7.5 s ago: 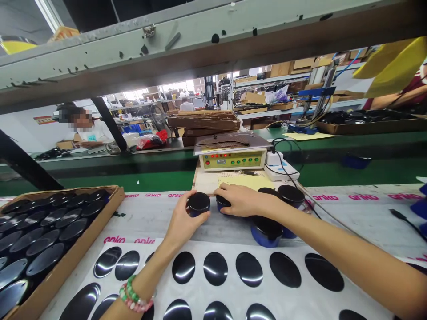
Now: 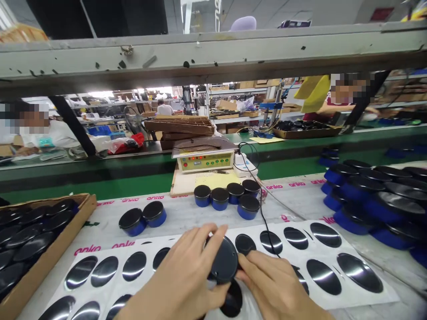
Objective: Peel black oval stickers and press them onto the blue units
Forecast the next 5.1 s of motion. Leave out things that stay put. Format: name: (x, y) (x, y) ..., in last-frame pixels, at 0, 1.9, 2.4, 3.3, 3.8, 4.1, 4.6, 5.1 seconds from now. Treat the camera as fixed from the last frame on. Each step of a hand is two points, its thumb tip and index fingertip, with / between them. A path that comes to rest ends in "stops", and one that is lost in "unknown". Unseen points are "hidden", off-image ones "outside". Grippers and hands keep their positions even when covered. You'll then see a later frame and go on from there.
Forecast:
blue unit with black top: (222, 260) (224, 217) stops
blue unit with black top: hidden (237, 255) (243, 250) (237, 246) (206, 212) stops
blue unit with black top: hidden hidden hidden hidden (406, 207) (398, 205) (248, 245) (239, 248)
black cable with plug: (244, 264) (266, 248) (265, 250) (261, 257) (426, 218) (389, 222) (292, 232) (266, 243)
left hand: (227, 277)/(234, 230) (218, 228)/(230, 226) (267, 265)/(230, 222) (239, 263)/(249, 232) (211, 217)/(203, 200) (228, 219)/(214, 196) (239, 231)/(247, 226) (247, 242)/(229, 225)
right hand: (250, 270)/(237, 265) (278, 249)/(259, 246) (268, 254)/(254, 254) (261, 261)/(248, 259) (390, 204)/(403, 219) (377, 196)/(405, 211) (289, 238)/(278, 235) (270, 244)/(267, 253)

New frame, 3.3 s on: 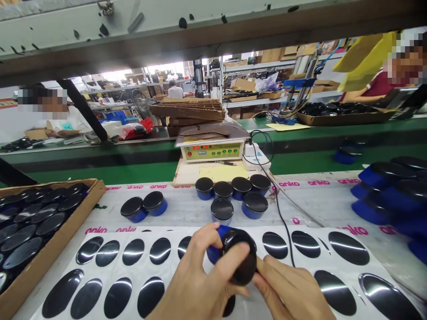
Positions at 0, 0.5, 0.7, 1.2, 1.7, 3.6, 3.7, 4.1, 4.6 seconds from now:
blue unit with black top: (232, 253) (207, 205) stops
blue unit with black top: hidden outside outside (242, 262) (233, 259) (271, 197) (304, 213) (275, 206) (276, 207)
blue unit with black top: hidden hidden hidden hidden hidden (355, 146) (355, 146) (334, 162) (297, 189)
black cable with plug: (260, 268) outside outside (304, 254) (267, 257) hidden (416, 229) (327, 152) (310, 165)
left hand: (233, 270)/(247, 243) (212, 211)/(204, 192) (226, 219)/(214, 192) (233, 245)/(246, 233) (241, 259)/(227, 226) (279, 206)/(280, 175) (308, 226)/(308, 191) (280, 217)/(281, 195) (269, 162)/(282, 164)
right hand: (259, 273)/(245, 268) outside outside (299, 264)/(283, 254) (272, 261)/(267, 268) unknown

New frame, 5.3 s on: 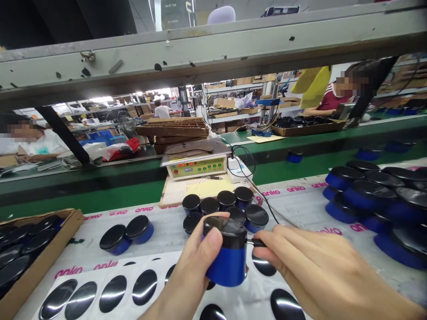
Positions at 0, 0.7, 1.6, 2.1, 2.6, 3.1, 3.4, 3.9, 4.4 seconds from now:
blue unit with black top: (191, 204) (191, 204) (191, 204) (191, 204) (192, 208) (183, 201) (176, 195) (176, 203) (107, 210)
blue unit with black top: (225, 251) (242, 257) (246, 190) (267, 201) (265, 205) stops
black cable with plug: (258, 242) (270, 264) (331, 211) (353, 193) hidden hidden hidden hidden hidden
left hand: (219, 224)/(227, 218) (253, 271)/(276, 279) (258, 205)/(255, 179) (272, 212)/(267, 196) (207, 200)/(214, 189) (189, 200)/(187, 189) (186, 202)/(172, 177) (186, 205)/(174, 180) (120, 201)/(113, 197)
right hand: (264, 251)/(260, 257) (275, 267)/(269, 287) unknown

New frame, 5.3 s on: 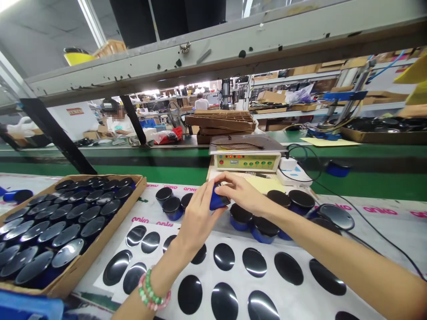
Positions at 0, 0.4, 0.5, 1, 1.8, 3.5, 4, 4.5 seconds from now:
blue unit with black top: (219, 196) (202, 184) (190, 187) (182, 194) stops
blue unit with black top: (241, 217) (241, 217) (241, 217) (241, 217) (255, 205) (254, 223) stops
blue unit with black top: (326, 227) (326, 227) (326, 227) (326, 227) (332, 217) (328, 218) stops
white sheet of black oval stickers: (230, 277) (230, 277) (230, 277) (230, 277) (230, 277) (230, 277) (230, 277) (255, 291)
left hand: (221, 207)/(214, 179) (171, 187)/(168, 183) (174, 188)/(171, 185) (228, 212)/(226, 188) (269, 222)/(257, 195) unknown
right hand: (216, 189)/(211, 186) (195, 181)/(196, 178) (183, 185)/(185, 182) (284, 193)/(283, 189) (322, 206)/(325, 209) outside unknown

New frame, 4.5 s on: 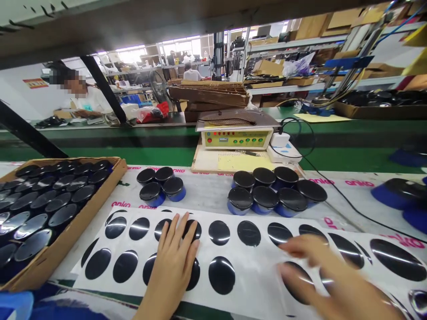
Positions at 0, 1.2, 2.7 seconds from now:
white sheet of black oval stickers: (237, 258) (260, 256) (260, 256)
thin metal tweezers: hidden (308, 235) (265, 151)
left hand: (191, 242)/(196, 220) (244, 210)/(242, 188) (234, 177)/(240, 164)
right hand: (281, 263)/(281, 249) (334, 243)/(332, 237) (257, 174)/(262, 144)

